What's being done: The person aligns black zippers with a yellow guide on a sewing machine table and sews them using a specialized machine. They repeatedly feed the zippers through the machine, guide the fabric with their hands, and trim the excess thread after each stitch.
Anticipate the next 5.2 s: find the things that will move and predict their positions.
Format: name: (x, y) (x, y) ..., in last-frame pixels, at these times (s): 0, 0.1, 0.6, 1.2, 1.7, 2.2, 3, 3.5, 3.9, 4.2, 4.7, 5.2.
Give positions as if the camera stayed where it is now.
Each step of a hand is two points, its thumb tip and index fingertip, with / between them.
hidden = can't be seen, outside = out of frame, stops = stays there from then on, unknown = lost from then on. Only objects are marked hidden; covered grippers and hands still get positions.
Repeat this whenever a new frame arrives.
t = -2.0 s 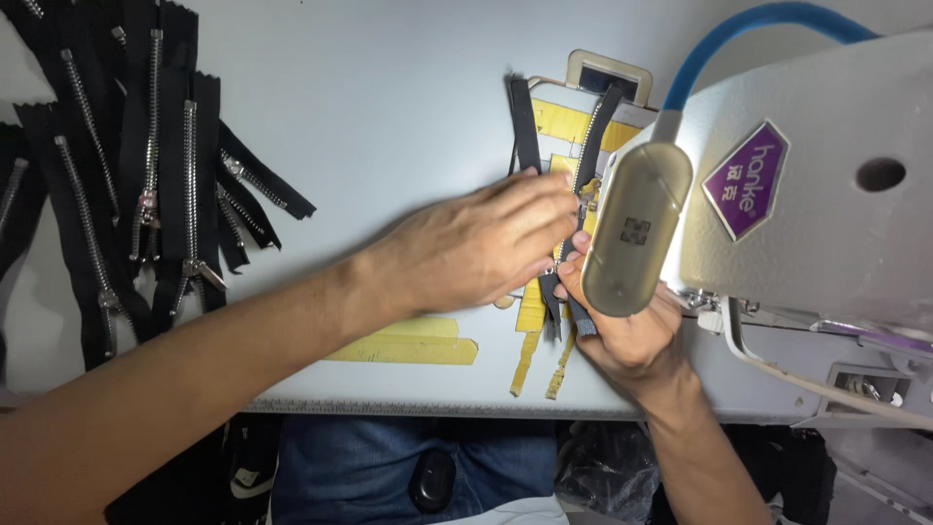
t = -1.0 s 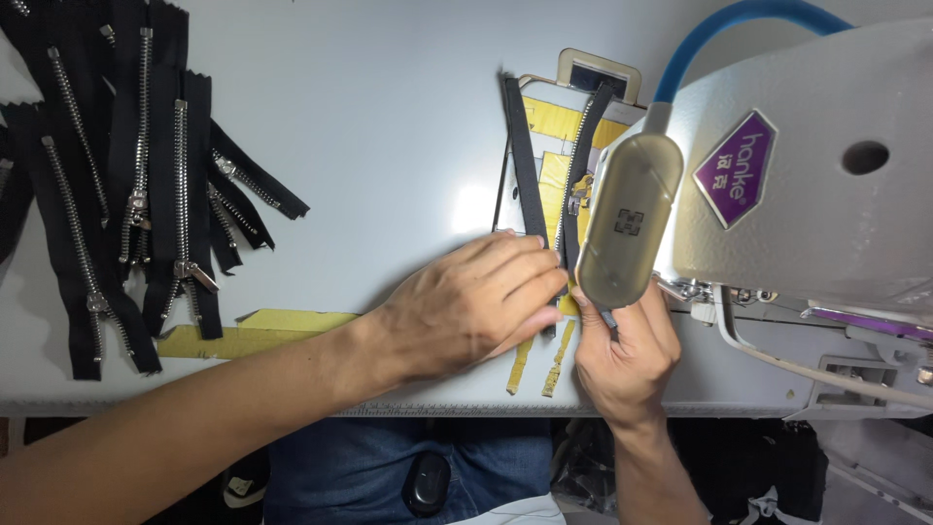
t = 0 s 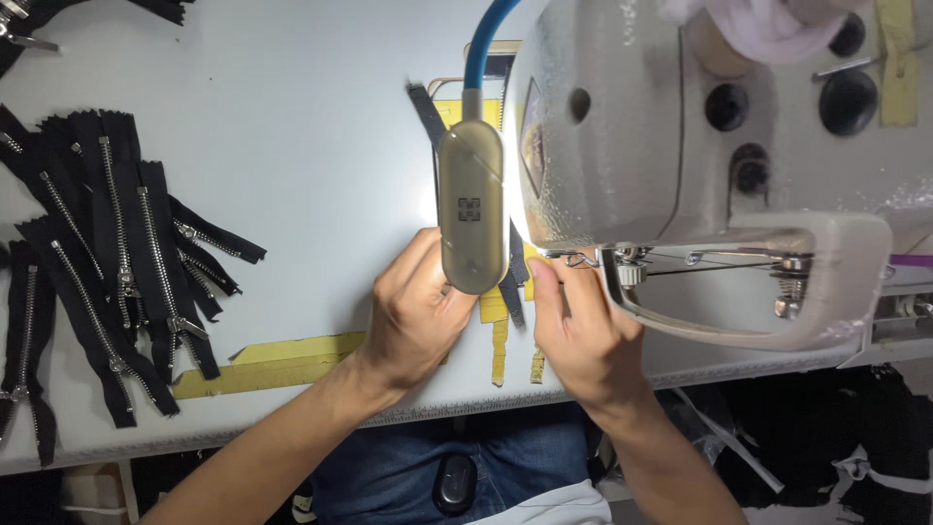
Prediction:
left hand: (474, 254)/(471, 275) (476, 256)/(471, 279) (478, 262)/(483, 257) (478, 227)/(483, 224) (477, 231)/(478, 232) (474, 237)/(480, 234) (460, 240)/(483, 238) (455, 245)/(481, 242) (450, 237)/(450, 264) (457, 248)/(474, 240) (441, 288)/(455, 285) (467, 270)/(463, 271)
right hand: (541, 272)/(545, 271) (533, 245)/(549, 258) (542, 247)/(544, 260) (528, 243)/(529, 240) (521, 250)/(525, 247) (529, 247)/(544, 249) (526, 252)/(518, 264) (546, 260)/(551, 266) (550, 260)/(548, 268) (536, 257)/(547, 291) (492, 258)/(485, 255) (526, 265)/(489, 248)

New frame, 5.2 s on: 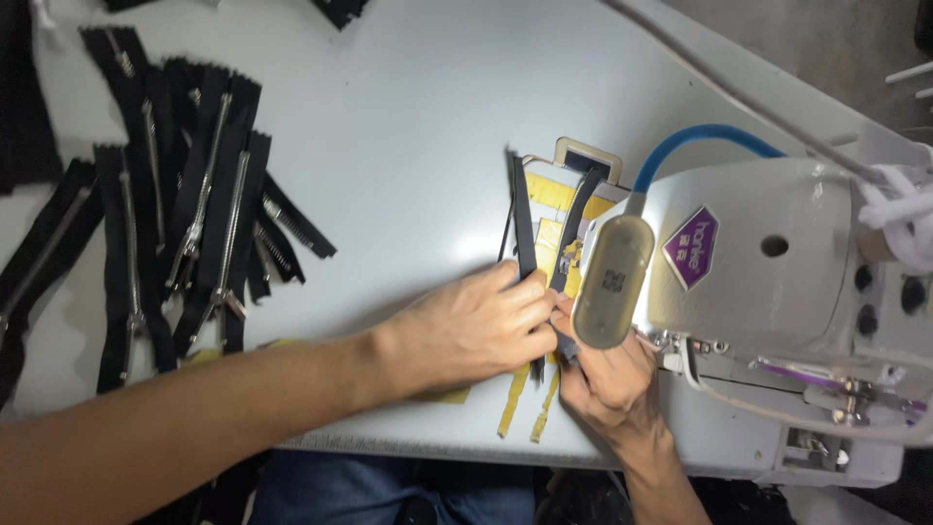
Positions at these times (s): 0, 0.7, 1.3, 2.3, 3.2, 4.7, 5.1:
black zipper with fabric edging: (545, 265) (554, 247) (555, 238) (558, 231) (573, 233) (598, 242) (614, 216)
left hand: (537, 326)/(532, 326) (526, 311)/(542, 305) (556, 313)/(560, 289) (525, 291)/(544, 272) (560, 167)/(586, 146) (579, 324)/(589, 316) (579, 325)/(599, 325)
right hand: (580, 336)/(556, 313) (571, 317)/(574, 298) (574, 315)/(576, 320) (572, 307)/(573, 318) (557, 306)/(569, 294) (598, 336)/(595, 327) (604, 367)/(607, 357)

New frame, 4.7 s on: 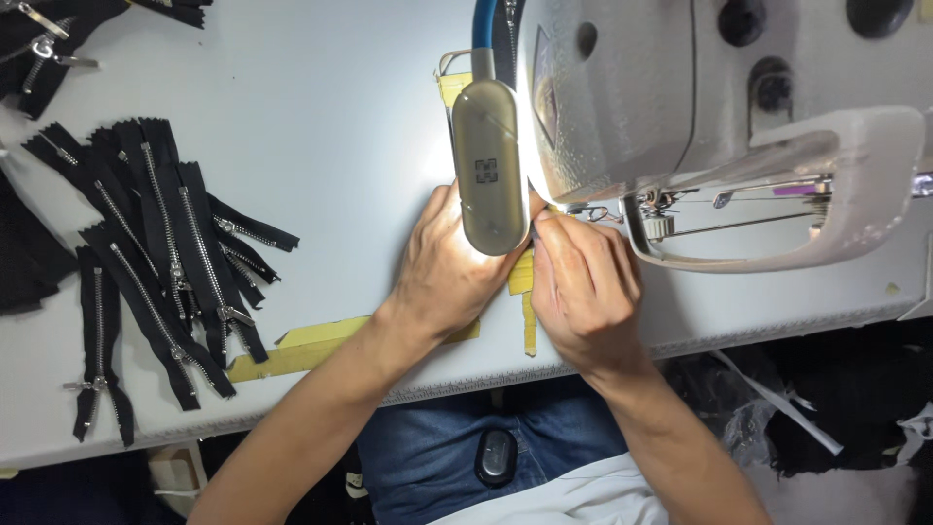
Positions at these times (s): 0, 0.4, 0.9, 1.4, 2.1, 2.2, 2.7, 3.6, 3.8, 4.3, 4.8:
black zipper with fabric edging: (506, 117) (509, 77) (508, 83) (482, 121) (473, 116) (471, 111) (475, 106) (491, 83) (498, 71) (518, 66) (499, 73)
left hand: (529, 219)/(533, 206) (523, 220)/(545, 212) (525, 221)/(544, 217) (484, 213)/(494, 197) (481, 217)/(489, 211) (478, 215)/(489, 208) (486, 219)/(490, 201) (491, 211)/(507, 181) (498, 218)/(513, 196) (505, 217)/(513, 214) (497, 221)/(515, 199)
right hand: (547, 225)/(533, 216) (575, 254)/(570, 243) (566, 208)/(552, 203) (529, 216)/(524, 206) (516, 228)/(504, 217) (517, 226)/(503, 216) (521, 220)/(505, 209) (517, 248)/(523, 198) (531, 256)/(542, 208) (543, 241)/(548, 212) (533, 240)/(544, 222)

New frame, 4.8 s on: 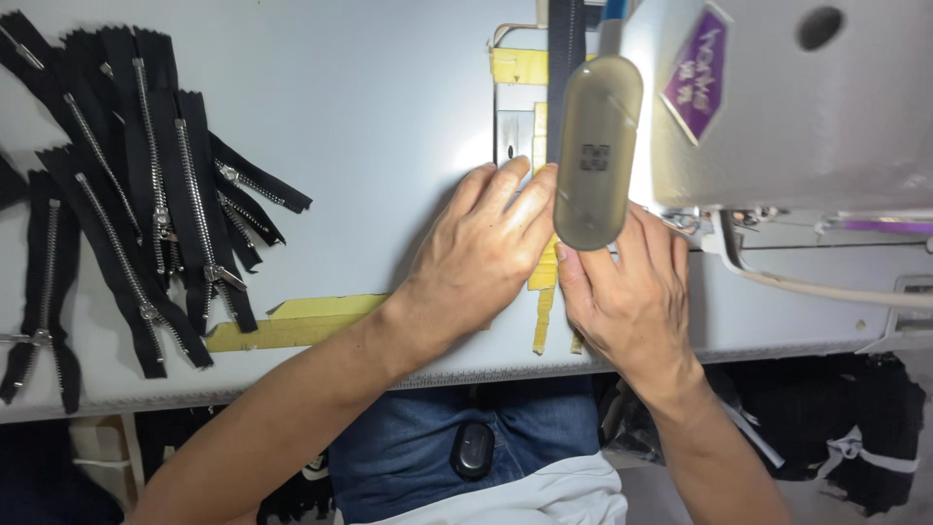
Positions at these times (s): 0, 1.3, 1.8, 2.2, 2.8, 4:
black zipper with fabric edging: (564, 66) (570, 122) (571, 101) (571, 84) (367, 255) (371, 329)
left hand: (533, 219)/(557, 200) (554, 175)/(563, 122) (552, 172)/(562, 109) (545, 155)/(545, 130) (354, 402)/(358, 353) (354, 330)/(350, 331)
right hand: (566, 244)/(577, 227) (566, 220)/(572, 183) (582, 230)/(589, 207) (556, 252)/(562, 228) (548, 269)/(544, 259) (443, 308)/(436, 315)

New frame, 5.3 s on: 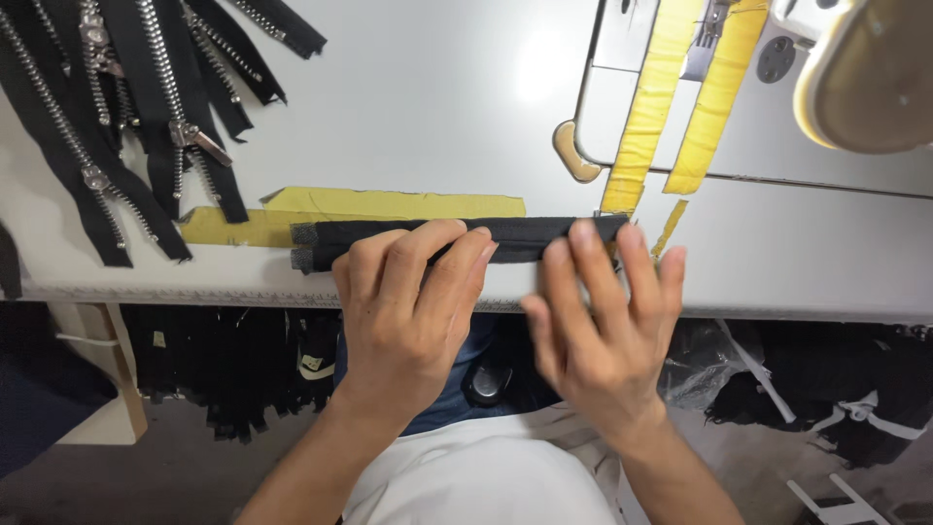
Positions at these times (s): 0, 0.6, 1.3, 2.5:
black zipper with fabric edging: (464, 241) (440, 251) (454, 245) (450, 249)
left hand: (480, 236)/(483, 236) (534, 265)/(541, 242) (550, 251)/(548, 239) (531, 291)/(532, 252)
right hand: (538, 301)/(556, 249) (661, 245)/(635, 207) (640, 263)/(637, 277) (576, 226)/(582, 241)

